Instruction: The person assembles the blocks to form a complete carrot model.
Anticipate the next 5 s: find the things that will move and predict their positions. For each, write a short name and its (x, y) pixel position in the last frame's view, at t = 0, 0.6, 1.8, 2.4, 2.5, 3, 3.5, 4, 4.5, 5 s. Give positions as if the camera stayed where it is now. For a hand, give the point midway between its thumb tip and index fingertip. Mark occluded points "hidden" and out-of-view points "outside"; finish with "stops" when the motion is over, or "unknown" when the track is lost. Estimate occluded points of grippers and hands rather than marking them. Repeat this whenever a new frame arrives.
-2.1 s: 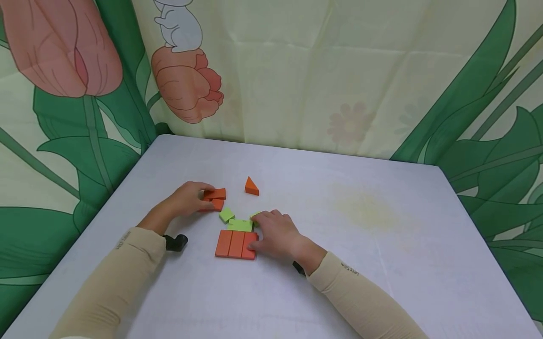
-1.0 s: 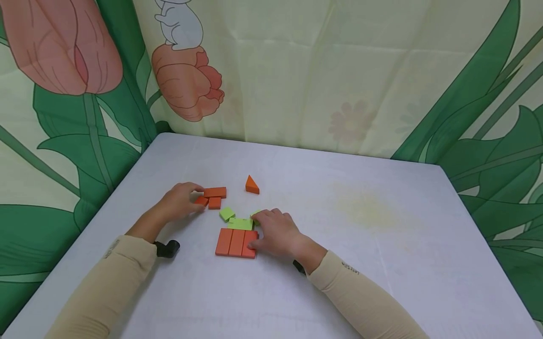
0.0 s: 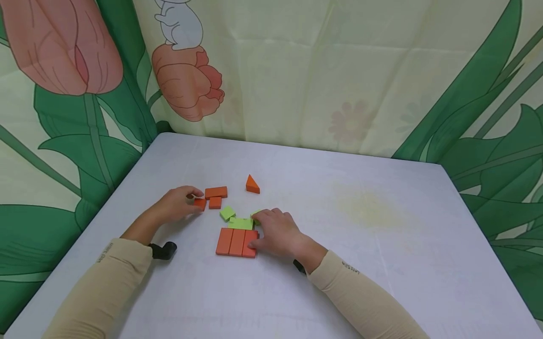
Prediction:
small orange square block: (200, 203) (198, 208) (210, 225) (218, 237) (219, 240) (223, 255) (226, 261) stops
left hand: (203, 203) (201, 208) (210, 226) (219, 239) (220, 241) (224, 258) (227, 265) (228, 264) (231, 260) (233, 260)

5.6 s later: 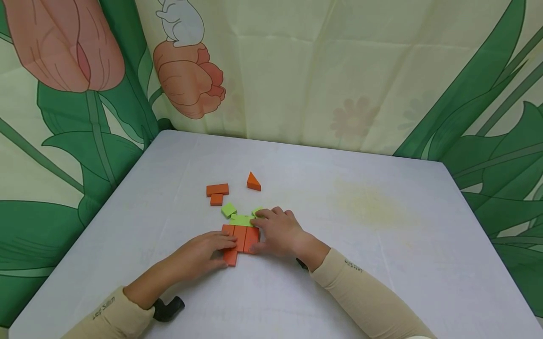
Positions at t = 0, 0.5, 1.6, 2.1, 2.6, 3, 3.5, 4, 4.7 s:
left hand: (234, 257) (235, 256) (235, 239) (232, 213) (233, 209) (233, 212) (238, 245) stops

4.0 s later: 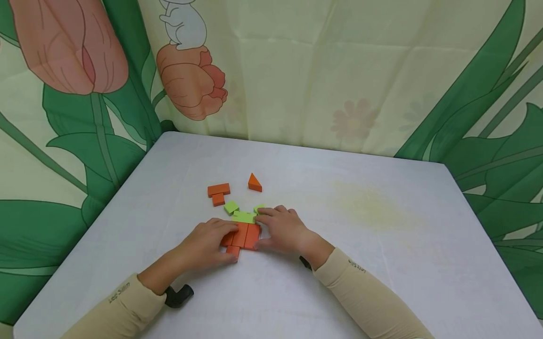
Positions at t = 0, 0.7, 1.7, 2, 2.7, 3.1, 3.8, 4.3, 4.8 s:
small orange square block: (218, 200) (218, 200) (218, 200) (215, 203) (211, 214) (216, 221) (244, 255) stops
left hand: (239, 244) (241, 244) (220, 204) (217, 207) (212, 214) (217, 224) (246, 257) (248, 252) (251, 245)

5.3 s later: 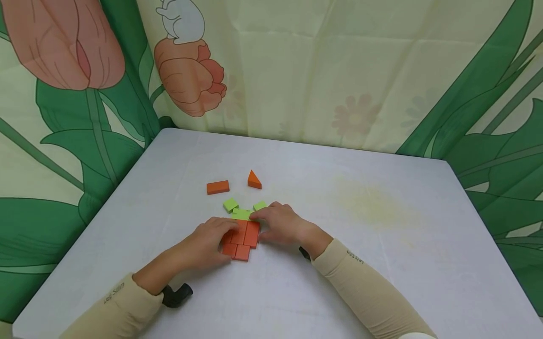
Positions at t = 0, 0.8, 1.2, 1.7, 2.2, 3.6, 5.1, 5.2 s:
orange rectangular block: (218, 187) (218, 187) (218, 187) (216, 197) (228, 235) (234, 267) stops
left hand: (238, 243) (219, 186) (219, 187) (216, 198) (229, 239) (241, 260) (235, 217) (234, 217)

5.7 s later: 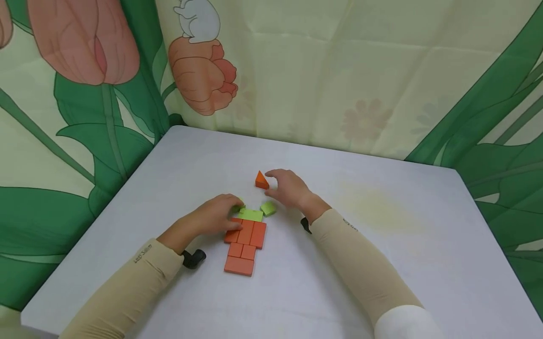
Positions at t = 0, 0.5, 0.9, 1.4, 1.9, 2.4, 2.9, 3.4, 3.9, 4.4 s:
orange triangular block: (261, 181) (261, 181) (260, 181) (260, 180) (260, 180) (267, 199) (255, 243) (238, 268) (235, 277) (236, 278)
right hand: (267, 185) (267, 180) (265, 180) (261, 181) (261, 180) (265, 201) (253, 245) (238, 272) (236, 280) (239, 281)

